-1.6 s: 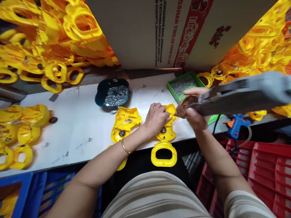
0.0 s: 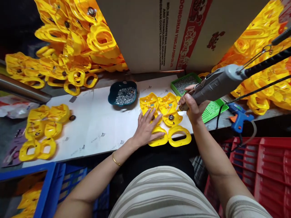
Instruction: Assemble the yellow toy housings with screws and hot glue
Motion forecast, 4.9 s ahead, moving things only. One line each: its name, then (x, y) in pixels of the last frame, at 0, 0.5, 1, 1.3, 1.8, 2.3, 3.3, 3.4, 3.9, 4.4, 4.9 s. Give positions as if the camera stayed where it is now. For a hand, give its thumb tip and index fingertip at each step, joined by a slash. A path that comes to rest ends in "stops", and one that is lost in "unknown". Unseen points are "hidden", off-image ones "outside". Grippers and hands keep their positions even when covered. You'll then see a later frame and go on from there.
grey electric screwdriver: (213, 86) (248, 113) (245, 117) (236, 117) (224, 122) (218, 123) (227, 105) (224, 103) (219, 98) (222, 95) (234, 114)
left hand: (162, 134)/(161, 117) (130, 97)/(128, 95) (128, 93)/(127, 93) (166, 128)/(160, 127) (173, 136)/(168, 135) (173, 136)/(169, 136) (181, 149)/(182, 132) (180, 149)/(185, 134) (176, 145)/(181, 136) (175, 146)/(173, 141) (132, 98)/(129, 94)
right hand: (187, 96)/(188, 91) (221, 111)/(224, 103) (221, 118)/(224, 108) (227, 118)/(221, 109) (204, 129)/(200, 118) (194, 129)/(192, 119) (203, 108)/(202, 104) (199, 108)/(198, 104) (189, 105)/(189, 100) (187, 110)/(186, 101) (218, 120)/(216, 110)

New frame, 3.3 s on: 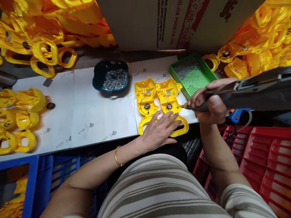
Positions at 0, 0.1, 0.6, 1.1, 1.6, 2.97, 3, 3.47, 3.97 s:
grey electric screwdriver: (248, 94) (242, 91) (232, 84) (241, 79) (252, 106) (234, 118) (234, 118) (229, 116) (227, 119)
left hand: (176, 139)/(179, 123) (175, 139)/(182, 124) (172, 135)/(177, 125) (170, 136)/(169, 131) (123, 83)/(119, 77) (163, 125)/(163, 123) (163, 125)/(163, 123) (165, 128)/(164, 121) (167, 129)/(167, 128)
right hand: (213, 97)/(211, 91) (207, 96)/(204, 91) (193, 93)/(192, 87) (189, 99)/(190, 87) (228, 112)/(227, 100) (214, 130)/(206, 112) (212, 128)/(204, 110) (204, 126)/(200, 111) (211, 130)/(202, 115)

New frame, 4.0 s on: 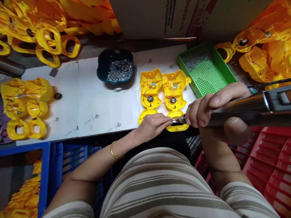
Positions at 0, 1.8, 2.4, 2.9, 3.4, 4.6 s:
grey electric screwdriver: (252, 110) hidden (251, 96) (240, 94) (225, 102) (211, 102)
left hand: (172, 123)/(173, 122) (177, 130)/(180, 123) (128, 78)/(124, 75) (138, 86)/(138, 82) (157, 118)/(158, 116) (159, 120)/(159, 120)

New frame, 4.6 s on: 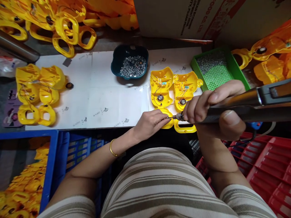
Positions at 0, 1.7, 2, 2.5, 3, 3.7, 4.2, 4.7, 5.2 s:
grey electric screwdriver: (250, 106) hidden (225, 67) (235, 90) (228, 93) (234, 80) (220, 70) hidden hidden
left hand: (170, 120)/(169, 120) (162, 117)/(164, 110) (164, 112)/(164, 104) (169, 115)/(168, 114) (169, 115)/(169, 114) (165, 114)/(155, 104) (166, 118)/(159, 99) (165, 118)/(159, 98) (163, 119)/(161, 101)

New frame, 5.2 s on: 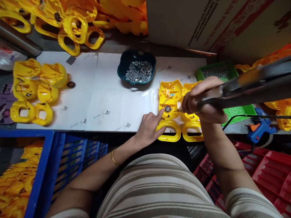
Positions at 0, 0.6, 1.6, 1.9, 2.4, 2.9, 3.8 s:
grey electric screwdriver: hidden (256, 114) (261, 131) (264, 132) (270, 131) (259, 129) (244, 128)
left hand: (166, 126)/(165, 109) (145, 78)/(142, 74) (144, 73)/(144, 70) (146, 70)/(143, 69) (151, 84)/(157, 79) (170, 124)/(172, 114) (170, 125)/(174, 117)

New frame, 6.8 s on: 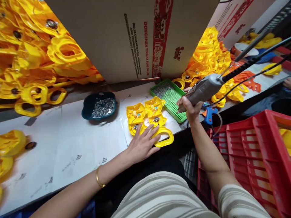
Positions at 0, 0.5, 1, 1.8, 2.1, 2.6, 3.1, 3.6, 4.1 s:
grey electric screwdriver: (203, 91) (198, 95) stops
yellow toy housing with loop handle: (157, 120) (151, 127) (139, 132) (138, 134) stops
yellow toy housing with loop handle: (137, 126) (130, 120) (127, 118) stops
blue hot glue gun: (210, 113) (210, 113) (210, 112) (244, 184) (188, 147) (183, 139) (183, 138) stops
left hand: (160, 147)/(163, 137) (127, 143)/(139, 145) (110, 145)/(122, 143) (135, 148)/(137, 132) (164, 138)/(157, 119) (165, 138)/(158, 119) stops
right hand: (183, 96)/(184, 93) (226, 115)/(227, 114) (209, 116)/(215, 117) (219, 182)/(215, 168) (181, 156)/(179, 150) (180, 145)/(176, 146) (181, 146)/(176, 147) (180, 143)/(179, 149) (180, 144)/(185, 157)

